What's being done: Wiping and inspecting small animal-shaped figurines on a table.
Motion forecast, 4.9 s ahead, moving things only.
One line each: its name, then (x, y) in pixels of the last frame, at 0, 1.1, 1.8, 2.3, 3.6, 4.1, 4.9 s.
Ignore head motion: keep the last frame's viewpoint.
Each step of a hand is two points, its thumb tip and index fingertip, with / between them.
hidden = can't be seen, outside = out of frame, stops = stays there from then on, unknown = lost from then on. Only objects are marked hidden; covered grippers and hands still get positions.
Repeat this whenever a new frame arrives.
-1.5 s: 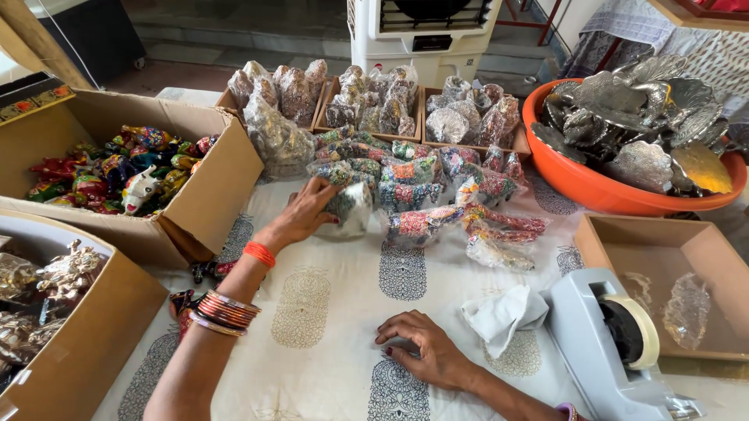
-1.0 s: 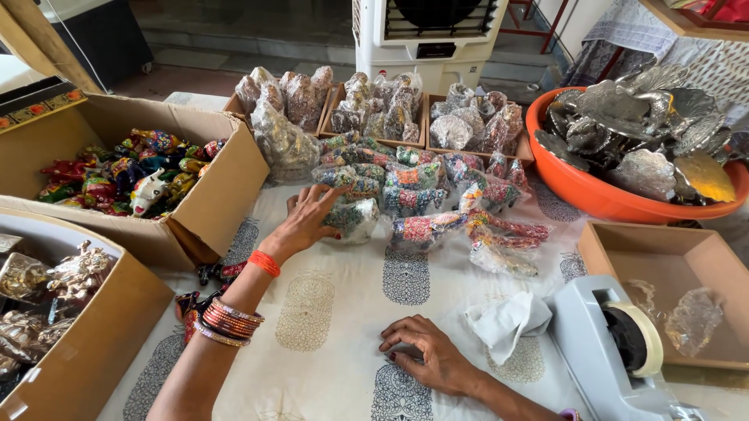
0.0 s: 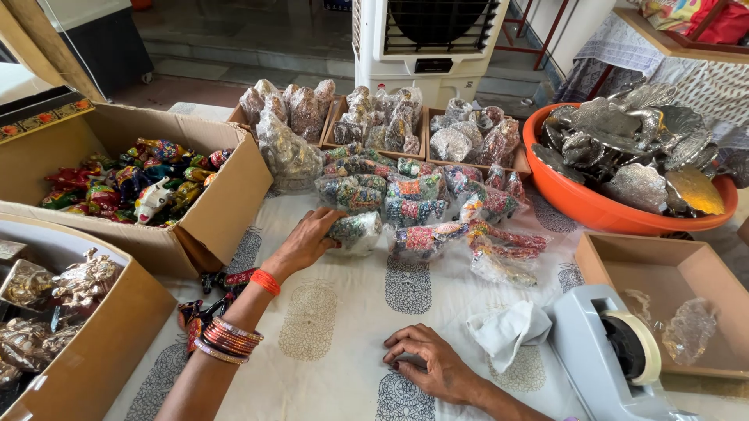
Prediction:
plastic-wrapped green and white figurine: (355, 232) (363, 222) (364, 206) (377, 217) (382, 213) (382, 210) (359, 221)
left hand: (334, 244)/(344, 213) (337, 230)/(352, 201) (336, 221)/(347, 192) (352, 227)/(365, 199) (344, 225)/(371, 197) (358, 230)/(369, 196) (323, 222)/(344, 200)

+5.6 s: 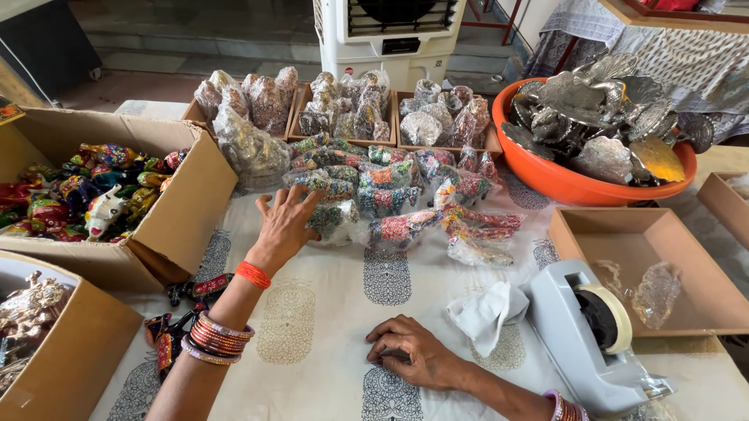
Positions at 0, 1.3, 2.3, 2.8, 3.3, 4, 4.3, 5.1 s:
left hand: (317, 239)/(322, 190) (318, 241)/(324, 194) (309, 259)/(302, 196) (310, 243)/(317, 190) (311, 246)/(316, 192) (320, 252)/(317, 192) (323, 258)/(314, 189) (309, 251)/(258, 207)

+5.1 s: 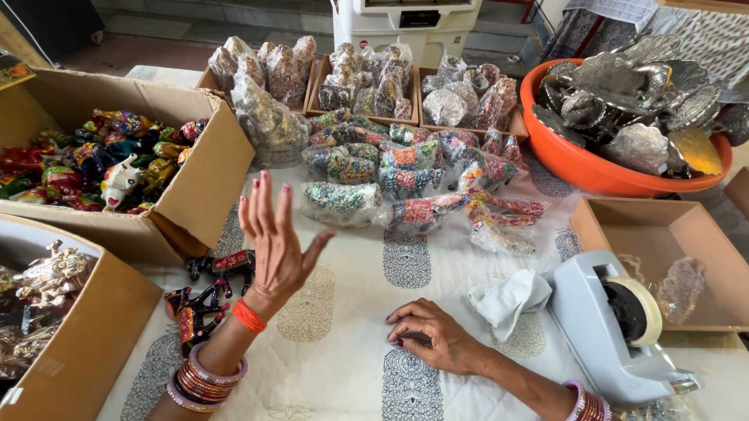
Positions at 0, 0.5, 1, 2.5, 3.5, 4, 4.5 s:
dark animal figurine with red saddle: (228, 264) (228, 264) (228, 264) (206, 273) (402, 326) (382, 317) (373, 309)
left hand: (333, 234)/(285, 187) (356, 282)/(341, 239) (341, 261)/(309, 212) (355, 343)/(346, 322) (383, 356)/(378, 324) (386, 355)/(376, 293) (376, 342)/(377, 285)
right hand: (404, 349)/(397, 342) (403, 349)/(397, 340) (403, 345)/(397, 335) (223, 289)/(217, 264) (398, 345)/(402, 299) (400, 319)/(392, 289) (403, 324)/(397, 286)

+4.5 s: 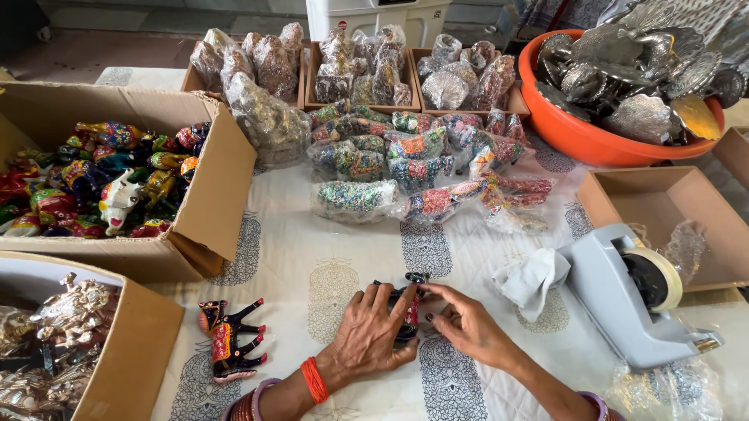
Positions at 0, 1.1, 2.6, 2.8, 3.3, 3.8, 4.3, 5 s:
dark animal figurine with red saddle: (405, 311) (391, 289) (390, 301) (385, 295) (388, 287) (391, 280) (383, 302) (392, 282)
white wiping cloth: (530, 281) (489, 278) (399, 264) (389, 283) (371, 303) (373, 299) (385, 285) (379, 291)
left hand: (414, 344)/(407, 287) (376, 283)/(398, 271) (372, 281)/(396, 277) (368, 284)/(388, 277) (362, 280)/(385, 269) (364, 278)/(388, 269) stops
right hand: (435, 321)/(423, 285) (485, 279)/(500, 256) (419, 292)/(391, 266) (410, 309)/(382, 286) (396, 327)/(371, 304) (401, 319)/(374, 296) (408, 309)/(381, 287) (401, 315)/(377, 294)

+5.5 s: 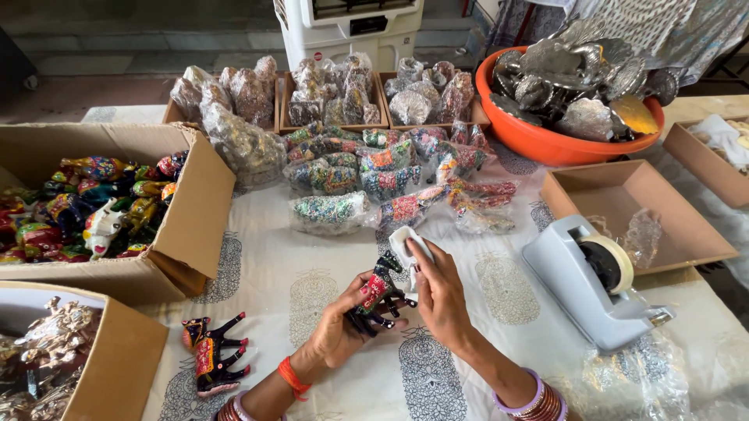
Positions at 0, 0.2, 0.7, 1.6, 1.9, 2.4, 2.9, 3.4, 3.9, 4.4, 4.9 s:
dark animal figurine with red saddle: (377, 296) (379, 294) (395, 318) (397, 272) (399, 267) (398, 263) (400, 277) (389, 290) (383, 287) (387, 293) (386, 300)
white wiping cloth: (407, 248) (404, 259) (400, 285) (381, 301) (377, 300) (377, 293) (449, 237) (415, 256) (411, 270) (415, 272) (409, 281)
left hand: (362, 282)/(384, 274) (362, 276)/(387, 277) (380, 292)/(398, 279) (379, 270)/(396, 262) (374, 258)/(400, 259) (354, 259)/(393, 252) (388, 258)/(397, 247) (375, 249)/(398, 265) (374, 253)/(394, 262) (379, 261)/(400, 254) (376, 262)/(393, 254)
right hand: (420, 273)/(412, 240) (419, 284)/(408, 257) (419, 318)/(397, 289) (413, 314)/(384, 293) (412, 315)/(382, 296) (407, 303)/(378, 285) (463, 257)/(457, 229) (432, 282)/(424, 260) (418, 289)/(407, 274) (422, 287)/(409, 272) (431, 292)/(428, 285)

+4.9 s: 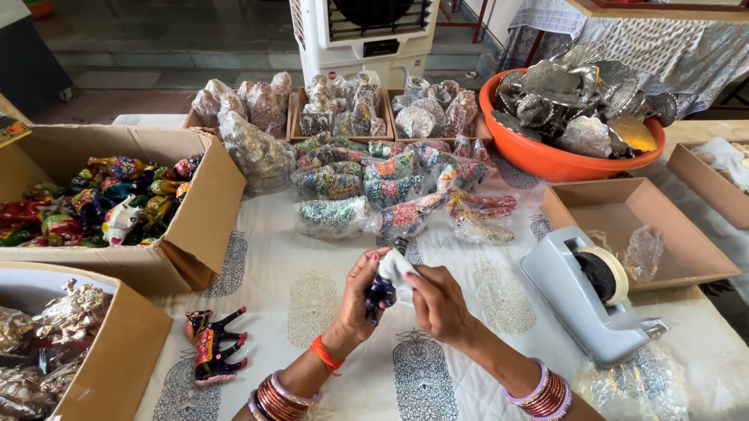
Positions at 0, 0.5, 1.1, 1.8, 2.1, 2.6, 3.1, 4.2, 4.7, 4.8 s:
dark animal figurine with red saddle: (377, 292) (378, 281) (381, 281) (378, 286) (370, 280) (384, 275) (374, 266) (375, 274) (368, 264) (374, 266)
white wiping cloth: (398, 272) (404, 277) (408, 273) (405, 274) (393, 288) (384, 297) (380, 298) (393, 291) (398, 283) (401, 289)
left hand: (369, 255)/(385, 250) (367, 252)/(383, 248) (371, 254)/(388, 251) (372, 256)/(387, 253) (356, 251)/(382, 248) (369, 261)/(388, 253) (360, 255)/(372, 244) (367, 256)/(369, 240) (352, 249)/(367, 234) (358, 251)/(369, 236)
right hand: (419, 285)/(415, 276) (421, 288)/(411, 273) (422, 280)/(408, 262) (418, 291)/(400, 275) (409, 301)/(392, 281) (394, 321)/(379, 301) (399, 313)/(384, 296) (407, 296)/(398, 279) (412, 292)/(396, 277) (416, 291)/(399, 277)

